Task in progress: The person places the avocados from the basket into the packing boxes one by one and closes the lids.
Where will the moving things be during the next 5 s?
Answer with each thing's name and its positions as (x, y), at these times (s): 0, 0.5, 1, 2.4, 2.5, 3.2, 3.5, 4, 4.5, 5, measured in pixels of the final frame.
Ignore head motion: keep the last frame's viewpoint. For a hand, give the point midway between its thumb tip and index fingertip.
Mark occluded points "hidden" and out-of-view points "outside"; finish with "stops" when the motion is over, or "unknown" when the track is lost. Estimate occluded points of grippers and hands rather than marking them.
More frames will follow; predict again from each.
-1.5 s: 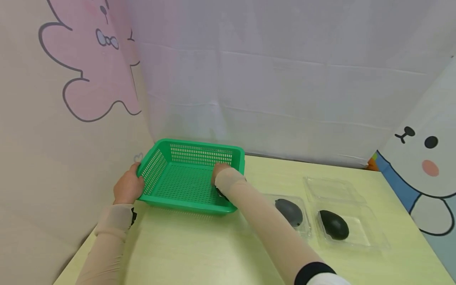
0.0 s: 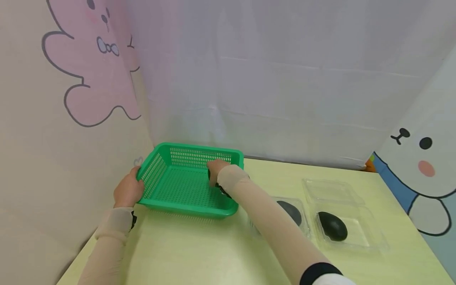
dark avocado: (210, 173) (211, 168) (212, 162) (221, 163) (222, 162) (231, 160) (236, 157) (244, 158) (251, 160) (256, 162)
right hand: (209, 178) (208, 170) (207, 164) (216, 163) (217, 163) (225, 160) (230, 157) (238, 157) (246, 160) (251, 162)

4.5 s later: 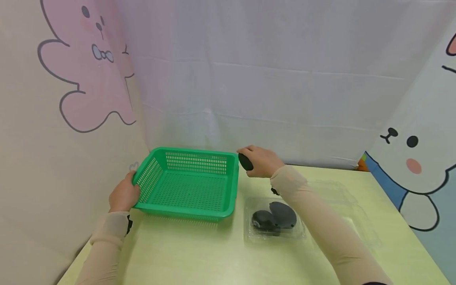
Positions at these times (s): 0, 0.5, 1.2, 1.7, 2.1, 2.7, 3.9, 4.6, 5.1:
dark avocado: (245, 162) (251, 163) (259, 166) (263, 168) (268, 169) (275, 170) (294, 176) (306, 181) (313, 187)
right hand: (240, 161) (245, 163) (254, 167) (257, 168) (262, 169) (269, 170) (289, 175) (301, 182) (308, 186)

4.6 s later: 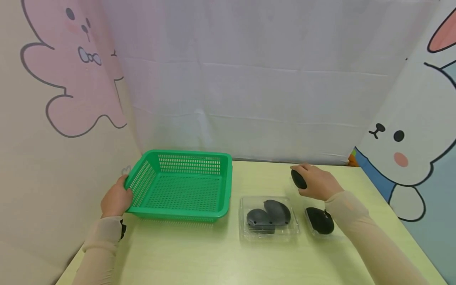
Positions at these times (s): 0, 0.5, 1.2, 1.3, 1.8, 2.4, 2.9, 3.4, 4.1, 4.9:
dark avocado: (299, 179) (305, 185) (316, 187) (318, 188) (326, 191) (328, 196) (329, 203) (331, 205) (335, 213) (335, 216)
right hand: (294, 179) (301, 184) (311, 186) (312, 187) (320, 190) (321, 197) (324, 204) (326, 207) (330, 216) (329, 217)

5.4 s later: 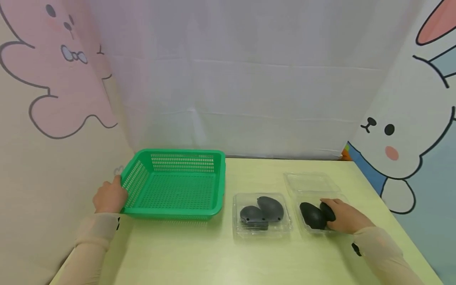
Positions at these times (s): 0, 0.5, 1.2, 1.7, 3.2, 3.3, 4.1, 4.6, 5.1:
left hand: (118, 184) (158, 165) (223, 177) (256, 188) (305, 189) (304, 189) (296, 196) (296, 196) (298, 184)
right hand: (323, 212) (323, 210) (325, 203) (330, 197) (341, 186) (341, 185) (341, 188) (337, 188) (338, 185)

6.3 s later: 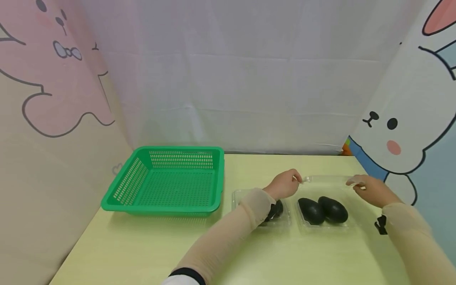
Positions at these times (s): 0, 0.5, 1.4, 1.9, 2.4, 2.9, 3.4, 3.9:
clear plastic clamshell box: (326, 201) (327, 208) (325, 209) stops
left hand: (299, 182) (303, 209) (304, 214) (307, 219) stops
right hand: (349, 187) (354, 197) (351, 206) (352, 205) (354, 207) (354, 211) stops

